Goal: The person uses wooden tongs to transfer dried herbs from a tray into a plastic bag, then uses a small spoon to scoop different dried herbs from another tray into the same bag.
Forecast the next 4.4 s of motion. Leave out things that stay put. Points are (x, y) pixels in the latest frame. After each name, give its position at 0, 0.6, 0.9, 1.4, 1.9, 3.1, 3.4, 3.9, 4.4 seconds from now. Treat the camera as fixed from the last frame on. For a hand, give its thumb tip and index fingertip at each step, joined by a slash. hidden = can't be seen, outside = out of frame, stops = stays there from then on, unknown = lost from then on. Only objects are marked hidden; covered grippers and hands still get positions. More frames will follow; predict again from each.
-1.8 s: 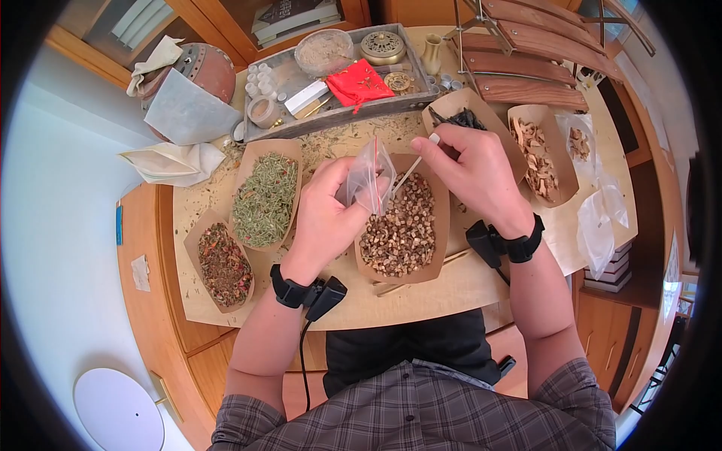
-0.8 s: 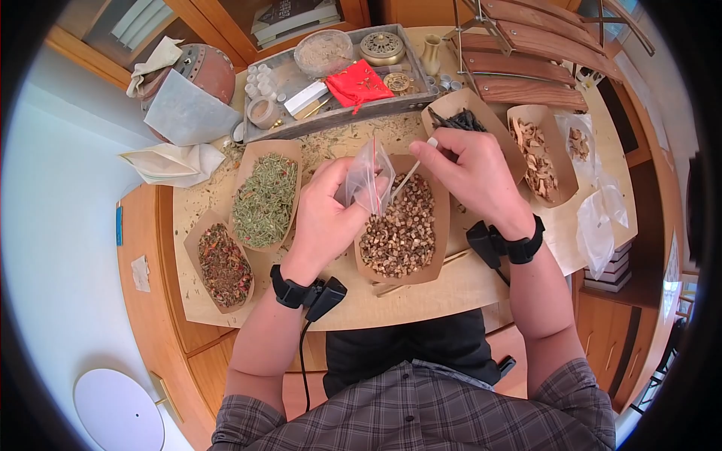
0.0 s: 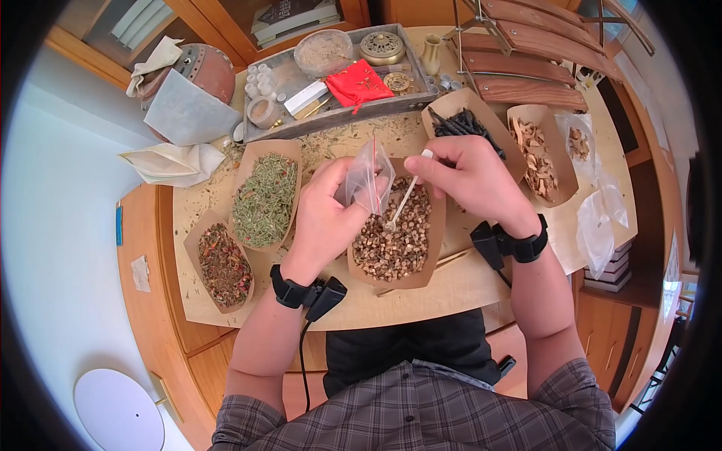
small white long-handled spoon: (408, 191) (420, 173) (422, 144) (432, 125) (411, 188) (406, 191) stops
right hand: (410, 162)/(429, 182) (433, 128)/(436, 160) (448, 108)/(445, 139) (462, 99)/(454, 121) (415, 159)/(436, 169) (410, 159)/(428, 166) (410, 161)/(428, 171) stops

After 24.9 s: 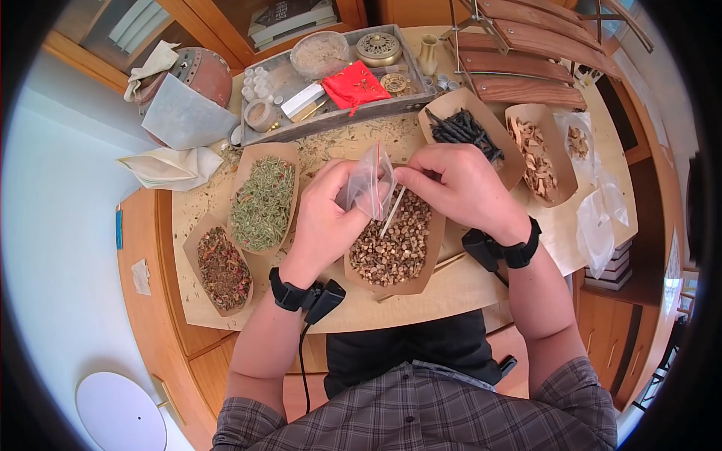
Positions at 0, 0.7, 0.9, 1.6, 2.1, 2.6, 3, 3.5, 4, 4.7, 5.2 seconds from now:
small clear zip bag: (369, 183) (369, 182) (369, 183) (369, 183) (369, 182) (369, 183) (365, 185) (358, 184) (363, 181) stops
small white long-handled spoon: (398, 200) (399, 200) (399, 200) (399, 201) (399, 201) (399, 202) (399, 201) (400, 201) (399, 199) (402, 201) (414, 156)
left hand: (385, 192)/(373, 174) (384, 191)/(372, 175) (384, 191)/(373, 176) (384, 191)/(373, 175) (383, 191)/(372, 176) (383, 191)/(372, 175) (377, 190)/(368, 176) (374, 190)/(368, 175) (376, 188)/(368, 171) (371, 182)/(360, 164) (370, 186)/(360, 165)
right hand: (400, 177)/(419, 181) (400, 178)/(417, 180) (402, 179)/(418, 177) (401, 177)/(416, 180) (401, 177)/(416, 180) (401, 177)/(417, 180) (403, 177)/(416, 177) (402, 176)/(417, 177) (401, 176)/(416, 179) (406, 162)/(420, 176) (446, 106)/(443, 138)

